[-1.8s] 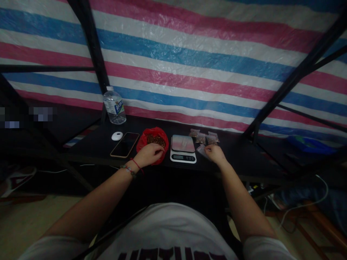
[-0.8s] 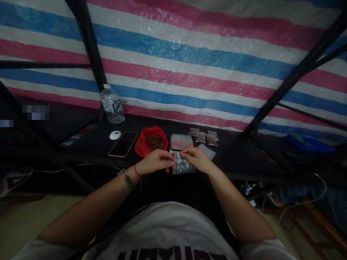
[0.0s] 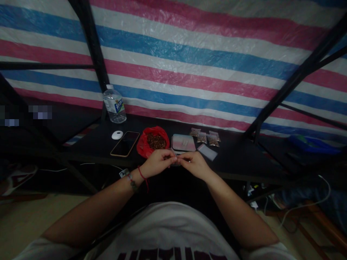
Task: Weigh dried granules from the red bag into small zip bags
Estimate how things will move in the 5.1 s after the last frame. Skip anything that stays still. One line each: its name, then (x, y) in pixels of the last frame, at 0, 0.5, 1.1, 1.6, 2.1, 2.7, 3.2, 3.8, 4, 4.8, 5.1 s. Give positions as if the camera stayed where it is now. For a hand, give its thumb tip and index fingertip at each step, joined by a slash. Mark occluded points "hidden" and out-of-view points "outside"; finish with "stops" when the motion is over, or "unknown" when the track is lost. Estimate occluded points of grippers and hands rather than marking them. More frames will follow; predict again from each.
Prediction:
small clear zip bag: (177, 160) (174, 155) (174, 162) (174, 164) (139, 134) (143, 122) (144, 131) (145, 141) (144, 141) (142, 140) (142, 139)
small clear measuring cup: (185, 142) (185, 142) (185, 142) (185, 142) (185, 140) (162, 143) (163, 143) (157, 144) (157, 142) (161, 139) (162, 139)
left hand: (177, 160)/(176, 163) (173, 160)/(170, 165) (181, 174)/(180, 151) (175, 169)/(179, 154) (145, 137)/(140, 133) (147, 126)/(145, 121) unknown
right hand: (178, 161)/(175, 164) (181, 160)/(177, 160) (177, 165)/(173, 164) (171, 169)/(170, 165) (184, 143)/(185, 135) (161, 148)/(159, 143) (166, 145)/(163, 146) (159, 147)/(156, 145) (158, 147)/(154, 144) (160, 145)/(159, 137) (160, 144)/(161, 137)

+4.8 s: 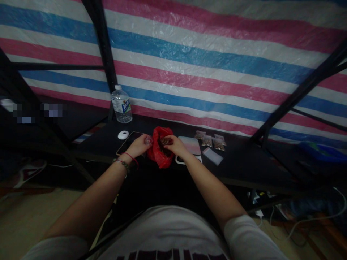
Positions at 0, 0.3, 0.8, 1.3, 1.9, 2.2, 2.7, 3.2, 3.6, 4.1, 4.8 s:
small clear zip bag: (147, 141) (147, 140) (147, 137) (169, 159) (165, 149) (170, 152) (175, 160) (178, 159) (183, 151) (177, 167) (174, 161)
small clear measuring cup: (168, 142) (168, 141) (185, 142) (194, 145) stops
left hand: (151, 145)/(152, 141) (151, 145)/(150, 140) (150, 140)/(150, 137) (168, 159)/(169, 159) (166, 151)/(167, 146) (174, 156)/(173, 150) (178, 165)/(178, 158) (178, 170)/(180, 148) (174, 157)/(174, 146) (182, 178)/(184, 158) (178, 167)/(179, 156)
right hand: (165, 147)/(164, 139) (165, 146)/(166, 138) (182, 144)/(184, 139) (194, 144)/(198, 138) (205, 155)/(207, 151) (206, 150)/(207, 147) (179, 162)/(175, 162) (182, 167)/(177, 160) (190, 154)/(185, 151) (177, 171)/(176, 168) (190, 147)/(193, 137)

